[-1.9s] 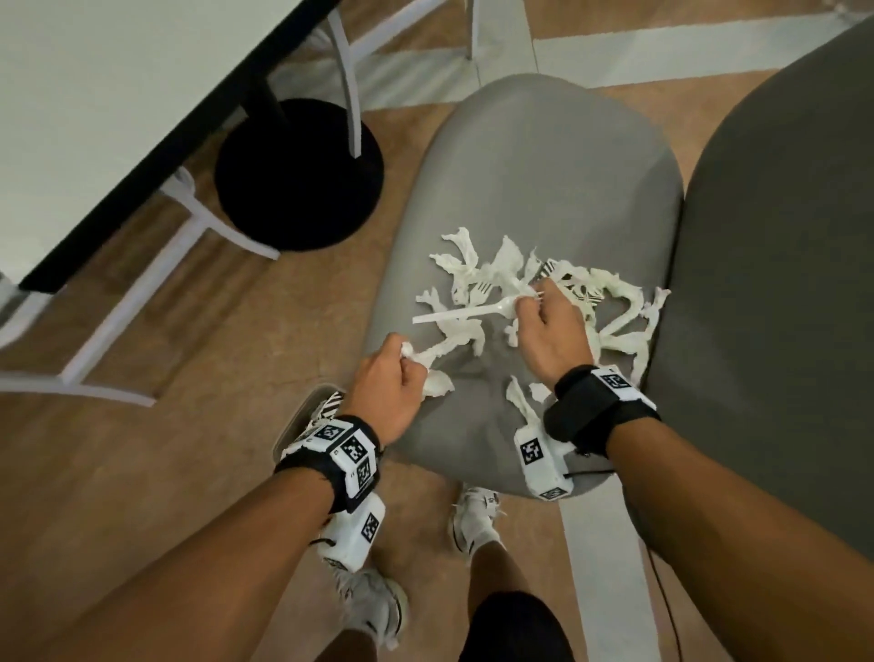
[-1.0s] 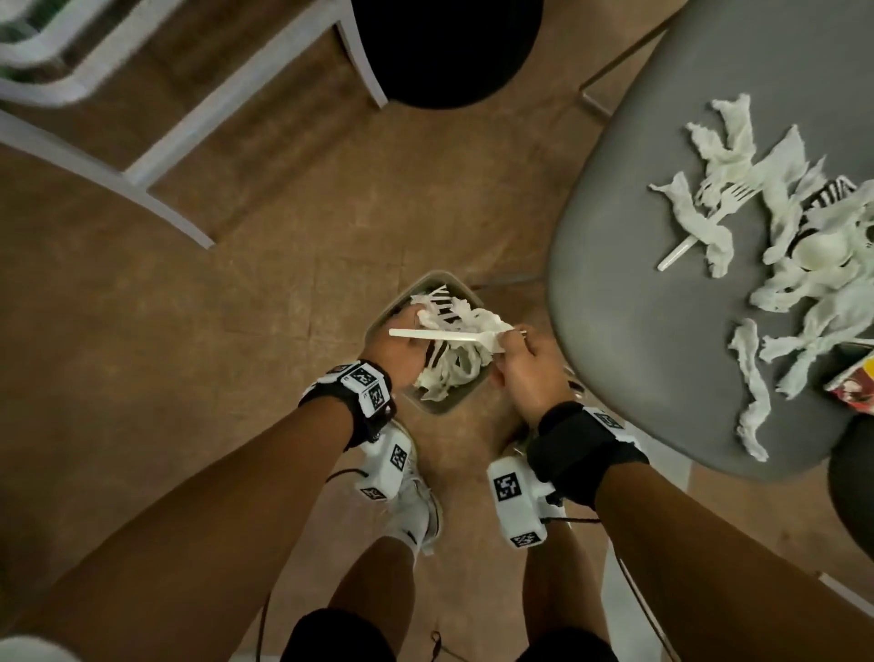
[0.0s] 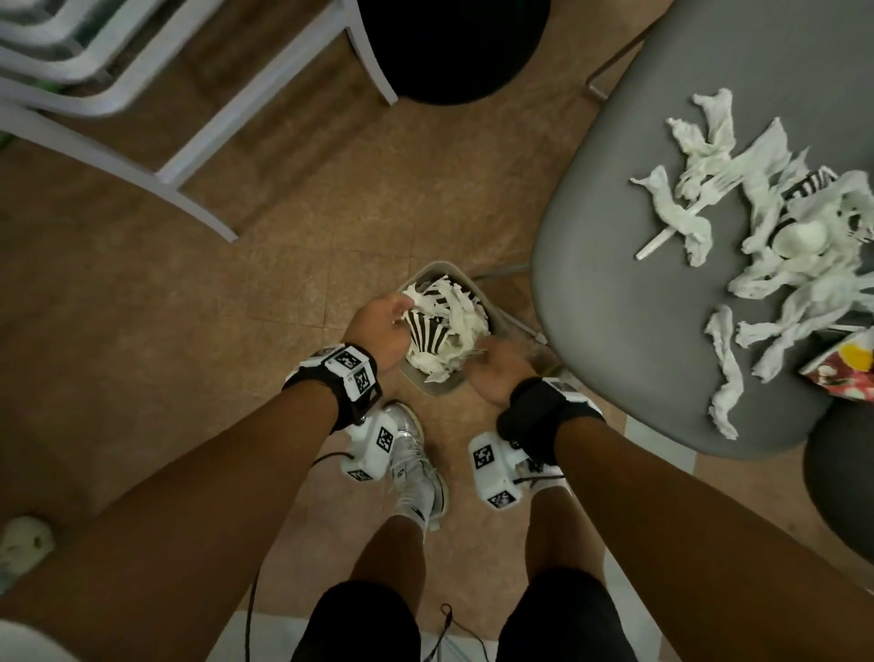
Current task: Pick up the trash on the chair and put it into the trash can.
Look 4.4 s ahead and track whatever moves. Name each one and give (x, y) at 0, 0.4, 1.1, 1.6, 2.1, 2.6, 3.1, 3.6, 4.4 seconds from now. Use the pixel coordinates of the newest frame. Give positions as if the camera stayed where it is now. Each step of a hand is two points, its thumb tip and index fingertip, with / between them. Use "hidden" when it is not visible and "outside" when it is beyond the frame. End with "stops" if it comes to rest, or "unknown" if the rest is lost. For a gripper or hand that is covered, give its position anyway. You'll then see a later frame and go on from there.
bunch of tissues with plastic fork: (703, 177) (703, 177) (724, 168) (723, 176) (580, 226) (420, 295) hidden hidden hidden
black and white striped paper cup: (803, 229) (803, 229) (783, 229) (786, 194) (633, 234) (461, 316) (422, 318) (431, 335) hidden
bunch of twisted white tissues: (799, 317) (799, 317) (799, 317) (799, 317) (799, 317) (799, 317) (799, 317) (799, 317) (802, 294)
twisted white tissue strips: (870, 286) (870, 286) (870, 286) (870, 286) (870, 286) (870, 286) (870, 286) (870, 286) (845, 275)
left hand: (401, 325)/(413, 305) (543, 238)/(551, 211) (677, 214)/(707, 169) (696, 202)/(680, 217) (561, 251)/(558, 263) (455, 339)/(451, 324) (392, 360)/(398, 344) (398, 345)/(408, 332) (752, 341)/(822, 275)
right hand: (464, 360)/(467, 349) (593, 259)/(582, 272) (802, 245)/(807, 207) (851, 179)/(836, 165) (667, 226)/(647, 210) (479, 308)/(463, 295) (438, 305)/(430, 296) (460, 338)/(445, 330) outside

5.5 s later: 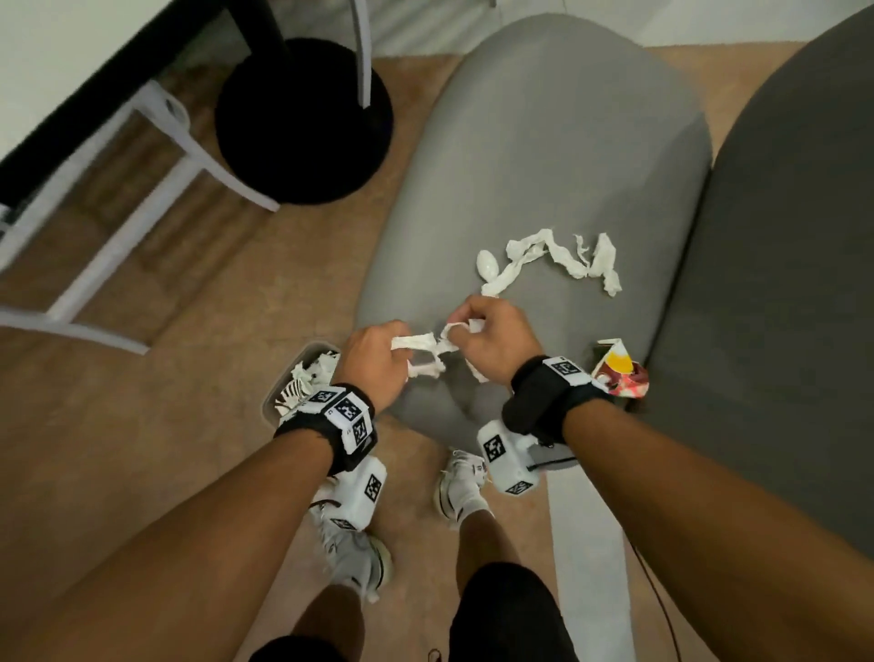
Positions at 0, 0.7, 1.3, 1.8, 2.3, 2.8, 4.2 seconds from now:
bunch of twisted white tissues: (415, 352) (272, 419) (293, 403) hidden hidden hidden hidden
twisted white tissue strips: (462, 332) (336, 394) (333, 396) hidden hidden hidden hidden
long twisted white tissue: (515, 393) (515, 393) (515, 393) (515, 393) (524, 357) (511, 303) (281, 440)
bent twisted white tissue: (544, 248) (544, 248) (544, 248) (544, 248) (544, 248) (526, 275) (285, 390)
red and yellow crushed carton: (621, 373) (621, 373) (621, 373) (621, 373) (594, 348) (596, 257) (290, 420)
left hand: (400, 348)/(410, 353) (258, 449)/(253, 430) (284, 430)/(282, 405) (425, 320)/(431, 302) (511, 354)/(513, 353) (489, 308)/(494, 295) (285, 437)/(275, 407)
right hand: (452, 330)/(451, 331) (296, 417)/(306, 396) (307, 396)/(316, 384) (470, 294)/(462, 291) (591, 360)/(593, 339) (581, 268)/(593, 234) (303, 423)/(283, 395)

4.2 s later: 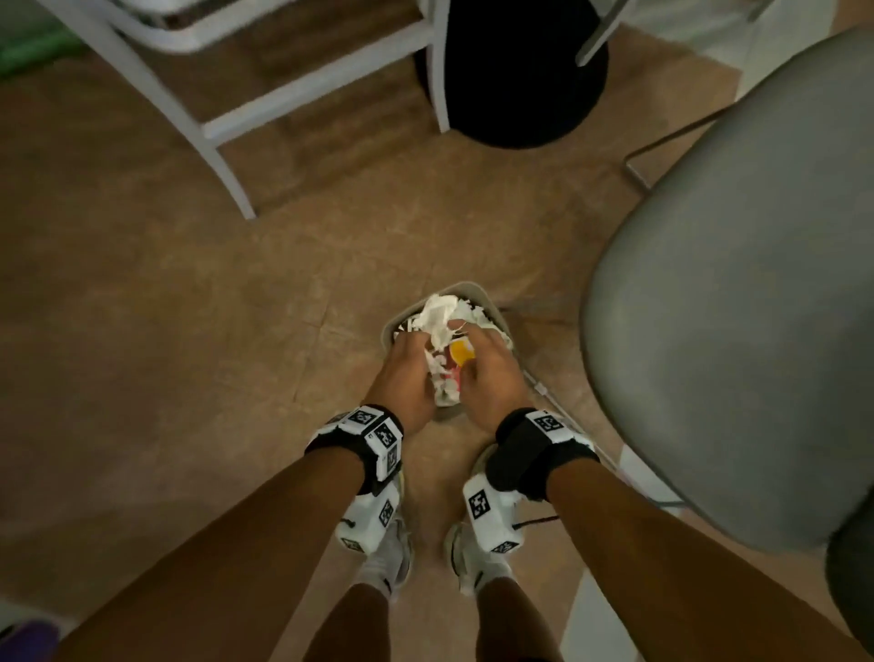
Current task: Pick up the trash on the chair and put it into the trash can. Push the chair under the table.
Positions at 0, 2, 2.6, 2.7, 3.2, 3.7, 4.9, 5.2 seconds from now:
red and yellow crushed carton: (459, 358) (451, 374) stops

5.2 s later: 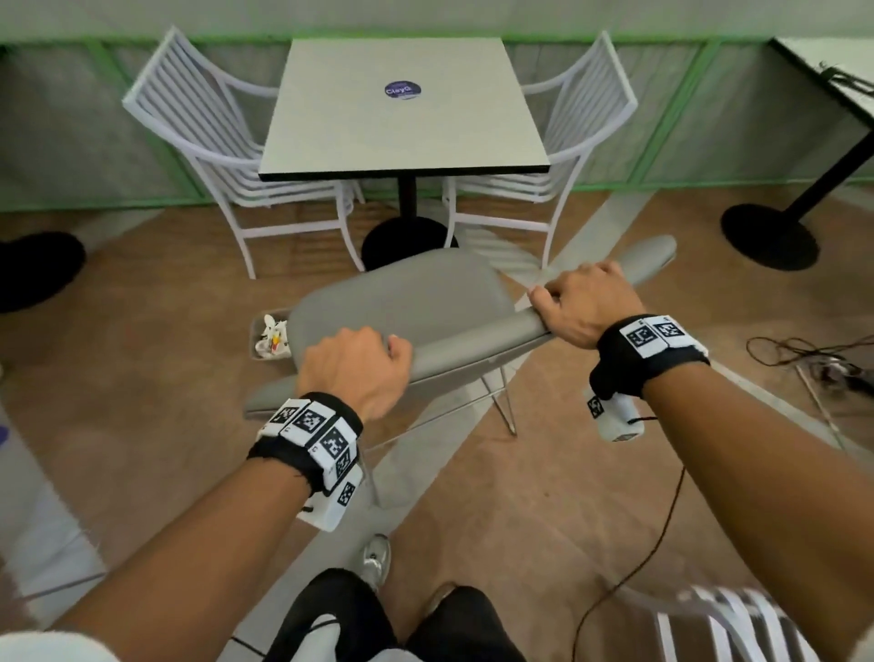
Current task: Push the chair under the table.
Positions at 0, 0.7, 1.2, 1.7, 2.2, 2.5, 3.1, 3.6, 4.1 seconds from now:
grey padded chair: (417, 317) (417, 322) (421, 322) (421, 296) (417, 269) (413, 256) (411, 239) (418, 243) (413, 236)
left hand: (394, 338)/(368, 374) (304, 326)/(288, 348) (297, 313)/(286, 337) (297, 253)/(289, 274) (306, 196)/(298, 212) (311, 164)/(305, 147) (306, 128)/(304, 146) (308, 127)/(305, 144) (306, 130)/(301, 150)
right hand: (532, 288)/(553, 315) (495, 310)/(532, 340) (507, 294)/(534, 313) (487, 241)/(508, 258) (478, 187)/(497, 207) (469, 162)/(486, 180) (456, 123)/(462, 134) (459, 125)/(474, 144) (460, 127)/(474, 148)

